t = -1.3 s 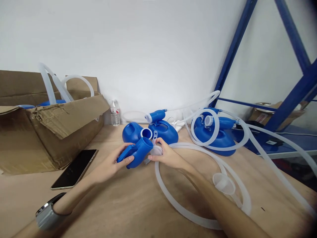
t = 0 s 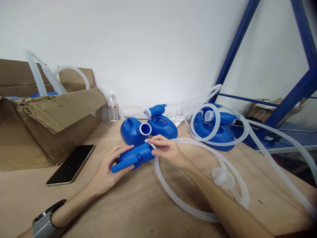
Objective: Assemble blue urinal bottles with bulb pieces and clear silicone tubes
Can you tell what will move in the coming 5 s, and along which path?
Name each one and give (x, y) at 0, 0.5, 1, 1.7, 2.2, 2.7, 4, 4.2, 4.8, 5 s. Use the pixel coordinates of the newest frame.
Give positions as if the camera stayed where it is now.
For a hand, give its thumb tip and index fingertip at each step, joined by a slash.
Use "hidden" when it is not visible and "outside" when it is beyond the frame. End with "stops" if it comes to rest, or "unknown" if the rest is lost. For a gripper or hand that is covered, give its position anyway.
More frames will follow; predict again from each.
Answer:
blue bulb piece with handle: (135, 157) (131, 156) (131, 170) (133, 157) (127, 149) (131, 155) (130, 154) (129, 153) (130, 159) (131, 160)
translucent white insert: (150, 145) (148, 146) (148, 156) (152, 152) (143, 142) (147, 150) hidden hidden hidden hidden
clear cap with strap: (153, 162) (153, 162) hidden hidden (152, 154) (153, 149) (149, 146) (148, 147) (150, 151) (149, 151)
left hand: (132, 163)/(134, 148) (130, 161)/(131, 147) (133, 171)/(140, 155) (137, 166)/(133, 152) (130, 153)/(125, 141) (133, 160)/(128, 146) (134, 161)/(127, 147) (130, 157)/(129, 146) (132, 164)/(132, 152) (134, 166)/(132, 151)
right hand: (151, 153)/(147, 140) (149, 155)/(148, 140) (139, 174)/(135, 143) (141, 159)/(140, 140) (147, 166)/(146, 145) (151, 152)/(146, 135) (141, 161)/(144, 132) (144, 172)/(145, 132) (142, 167)/(135, 148) (145, 154)/(138, 142)

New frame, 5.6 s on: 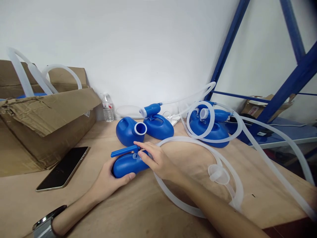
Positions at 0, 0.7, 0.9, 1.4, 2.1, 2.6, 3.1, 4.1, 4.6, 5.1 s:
blue bulb piece with handle: (129, 163) (129, 164) (129, 162) (128, 161) (123, 163) (128, 167) (131, 170) (129, 170) (129, 172) (123, 155)
clear cap with strap: (146, 155) (148, 154) (150, 151) (139, 147) (138, 150) (149, 162) (152, 168) (150, 170) (149, 172) (140, 147)
left hand: (133, 170)/(131, 153) (133, 170)/(131, 152) (133, 169)/(131, 152) (131, 167)/(130, 151) (128, 169)/(126, 151) (129, 175)/(127, 161) (130, 178)/(130, 158) (127, 174)/(130, 157) (126, 175)/(129, 158) (125, 155)/(124, 147)
right hand: (139, 152)/(131, 142) (141, 150)/(140, 149) (137, 162)/(138, 157) (146, 153)/(135, 148) (137, 153)/(130, 147) (136, 156)/(136, 151) (136, 160)/(137, 156) (140, 154)/(134, 151) (138, 156)/(135, 148) (137, 153)/(137, 137)

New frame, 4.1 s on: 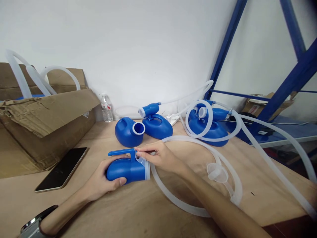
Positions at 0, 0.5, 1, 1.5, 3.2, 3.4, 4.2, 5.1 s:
blue bulb piece with handle: (127, 170) (127, 171) (121, 155) (124, 161) (129, 159) stops
clear cap with strap: (147, 170) (146, 172) (138, 146) (144, 151) (145, 157) (145, 159) (145, 158) (144, 155)
clear silicone tube with funnel cap: (187, 208) (187, 208) (187, 208) (187, 208) (187, 208) (193, 211) (191, 217) (178, 193)
left hand: (125, 174)/(128, 157) (123, 175)/(127, 158) (123, 155)/(122, 147) (128, 169)/(125, 151) (131, 163)/(129, 151) (131, 162)/(130, 152) (131, 162)/(130, 152) (127, 159)/(130, 151)
right hand: (137, 154)/(131, 151) (135, 155)/(133, 148) (134, 152)/(134, 137) (139, 152)/(138, 147) (220, 153)/(213, 135) (216, 175)/(205, 163) (214, 176)/(202, 165) (149, 126)/(143, 121)

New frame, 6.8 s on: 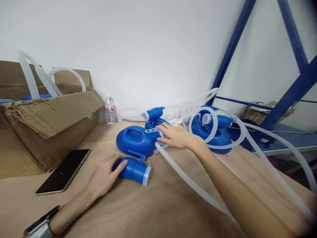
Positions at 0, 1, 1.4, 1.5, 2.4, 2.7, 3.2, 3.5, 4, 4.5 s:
blue bulb piece with handle: (133, 170) (110, 157) (113, 149) (100, 152) stops
clear cap with strap: (147, 176) (120, 156) (122, 146) (118, 147) stops
clear silicone tube with funnel cap: (204, 194) (202, 205) (208, 213) (209, 213) (209, 210) (213, 208) (215, 205) (214, 206) stops
blue urinal bottle: (135, 141) (140, 141) (147, 147) (146, 147) (146, 151) stops
left hand: (127, 159)/(127, 161) (116, 160)/(116, 142) (119, 150)/(117, 136) (130, 149)/(126, 132) (149, 155)/(145, 133) (154, 144)/(151, 134) (164, 132)/(160, 135) (163, 135)/(161, 136) stops
right hand: (158, 138)/(156, 129) (160, 138)/(162, 129) (169, 139)/(168, 133) (169, 139)/(167, 133) (164, 135)/(161, 123) (164, 134)/(162, 123) (164, 133)/(162, 127) (165, 133)/(164, 134) stops

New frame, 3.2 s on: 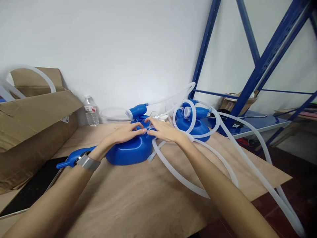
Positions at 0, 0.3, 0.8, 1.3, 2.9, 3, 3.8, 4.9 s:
blue bulb piece with handle: (78, 157) (78, 157) (78, 157) (78, 157) (78, 157) (78, 157) (78, 157) (93, 154)
clear silicone tube with funnel cap: (192, 187) (192, 188) (192, 190) (192, 190) (196, 185) (196, 184) (194, 187) (223, 192)
left hand: (146, 128)/(143, 131) (145, 131)/(144, 132) (145, 130)/(145, 132) (144, 131)/(144, 134) (147, 140)/(144, 133) (147, 141)/(144, 133) (147, 140)/(143, 130) (101, 156)/(101, 145)
right hand: (146, 130)/(144, 123) (147, 129)/(147, 130) stops

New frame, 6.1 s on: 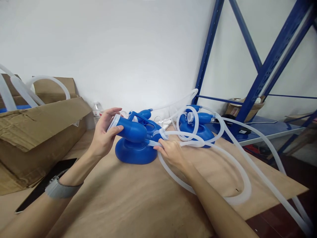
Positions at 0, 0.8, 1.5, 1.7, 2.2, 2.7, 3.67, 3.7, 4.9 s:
blue bulb piece with handle: (131, 130) (137, 138) (128, 132) (129, 132) (128, 135) (127, 136) (111, 123) (112, 122) (127, 133)
clear cap with strap: (114, 123) (124, 128) (110, 125) (112, 126) (111, 128) (110, 130) (91, 119) (91, 119) (110, 128)
clear silicone tube with funnel cap: (233, 200) (232, 201) (229, 201) (230, 201) (227, 201) (224, 202) (220, 198) (220, 198) (223, 190)
left hand: (123, 125)/(121, 110) (130, 127)/(132, 114) (126, 125)/(122, 121) (132, 133)/(123, 122) (134, 138)/(123, 123) (136, 140)/(123, 125) (120, 125)/(108, 113) (120, 125)/(108, 113) (133, 135)/(124, 123)
right hand: (154, 146)/(159, 148) (152, 148)/(158, 149) (151, 147)/(155, 148) (152, 146)/(154, 142) (151, 148)/(151, 147) (150, 147)/(152, 150) (148, 148)/(144, 148) (148, 148)/(144, 150) (145, 146)/(143, 153)

